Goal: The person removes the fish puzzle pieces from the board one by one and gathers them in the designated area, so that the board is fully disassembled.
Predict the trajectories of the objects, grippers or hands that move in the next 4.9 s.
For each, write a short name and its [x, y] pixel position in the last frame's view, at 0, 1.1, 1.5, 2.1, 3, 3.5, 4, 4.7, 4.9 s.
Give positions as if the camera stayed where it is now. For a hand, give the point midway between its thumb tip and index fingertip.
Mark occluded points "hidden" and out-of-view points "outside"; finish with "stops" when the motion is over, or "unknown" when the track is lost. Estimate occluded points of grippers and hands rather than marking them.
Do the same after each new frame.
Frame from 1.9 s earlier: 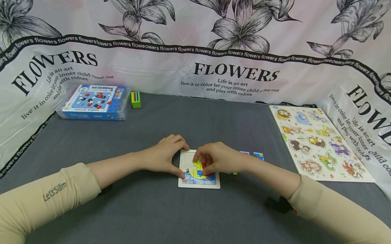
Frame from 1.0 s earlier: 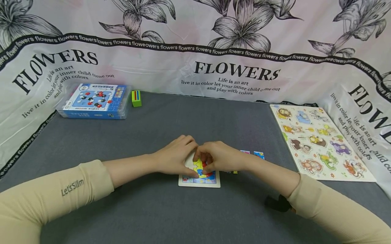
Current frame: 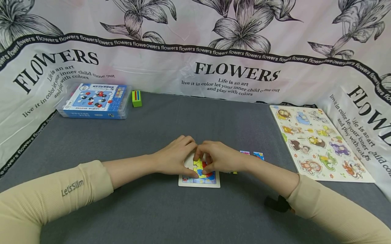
yellow puzzle piece with blue corner: [199, 167] [198, 167] [198, 166] [203, 161] [237, 161] [246, 169] stops
right hand: [202, 167] [202, 167] [201, 163] [206, 157] [240, 157] [248, 163] [249, 164] [238, 160] [229, 163]

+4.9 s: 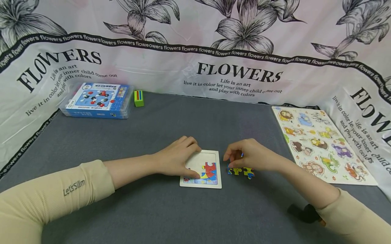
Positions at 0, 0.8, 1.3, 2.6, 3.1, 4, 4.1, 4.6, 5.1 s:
red puzzle piece with fish eye: [210, 167] [210, 167] [210, 169] [210, 167] [223, 164] [259, 168] [261, 169] [264, 172] [263, 172]
right hand: [230, 164] [211, 168] [212, 170] [212, 164] [225, 161] [258, 165] [261, 165] [264, 168] [264, 167]

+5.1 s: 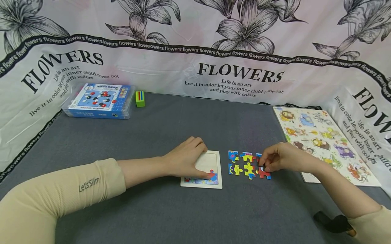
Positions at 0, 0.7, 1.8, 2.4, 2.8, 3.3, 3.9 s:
left hand: [212, 164] [210, 164] [197, 170] stops
right hand: [265, 167] [244, 163] [198, 170] [196, 175] stops

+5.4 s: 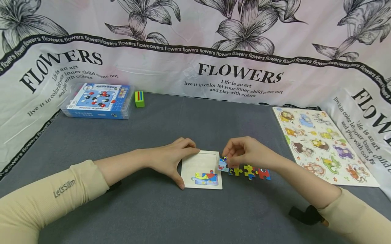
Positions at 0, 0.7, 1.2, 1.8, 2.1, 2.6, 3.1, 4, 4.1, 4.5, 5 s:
light blue corner puzzle piece with pink crab: [224, 165] [236, 182] [235, 184] stops
right hand: [228, 160] [239, 175] [238, 177] [238, 177] [238, 175] [226, 171] [211, 171] [204, 179] stops

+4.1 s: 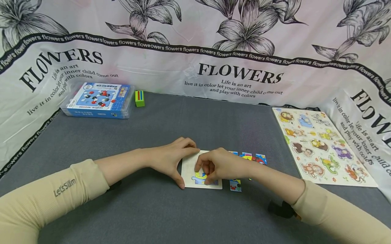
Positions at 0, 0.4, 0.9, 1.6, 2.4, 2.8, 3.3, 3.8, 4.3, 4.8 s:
yellow and light blue edge puzzle piece: [200, 178] [201, 178] [200, 178] [201, 178] [214, 167] [233, 169] [249, 181] [252, 186] stops
right hand: [205, 178] [205, 179] [205, 178] [205, 177] [218, 165] [236, 166] [251, 175] [254, 181] [253, 181] [248, 173]

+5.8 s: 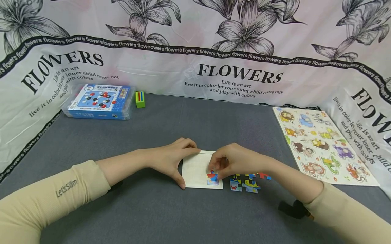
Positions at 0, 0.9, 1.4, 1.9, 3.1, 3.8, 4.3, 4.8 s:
blue corner puzzle piece with red tab: [213, 179] [212, 178] [212, 178] [212, 179] [230, 175] [259, 178] [267, 185] [268, 188]
right hand: [216, 175] [214, 178] [214, 179] [216, 178] [231, 171] [259, 173] [266, 179] [267, 182]

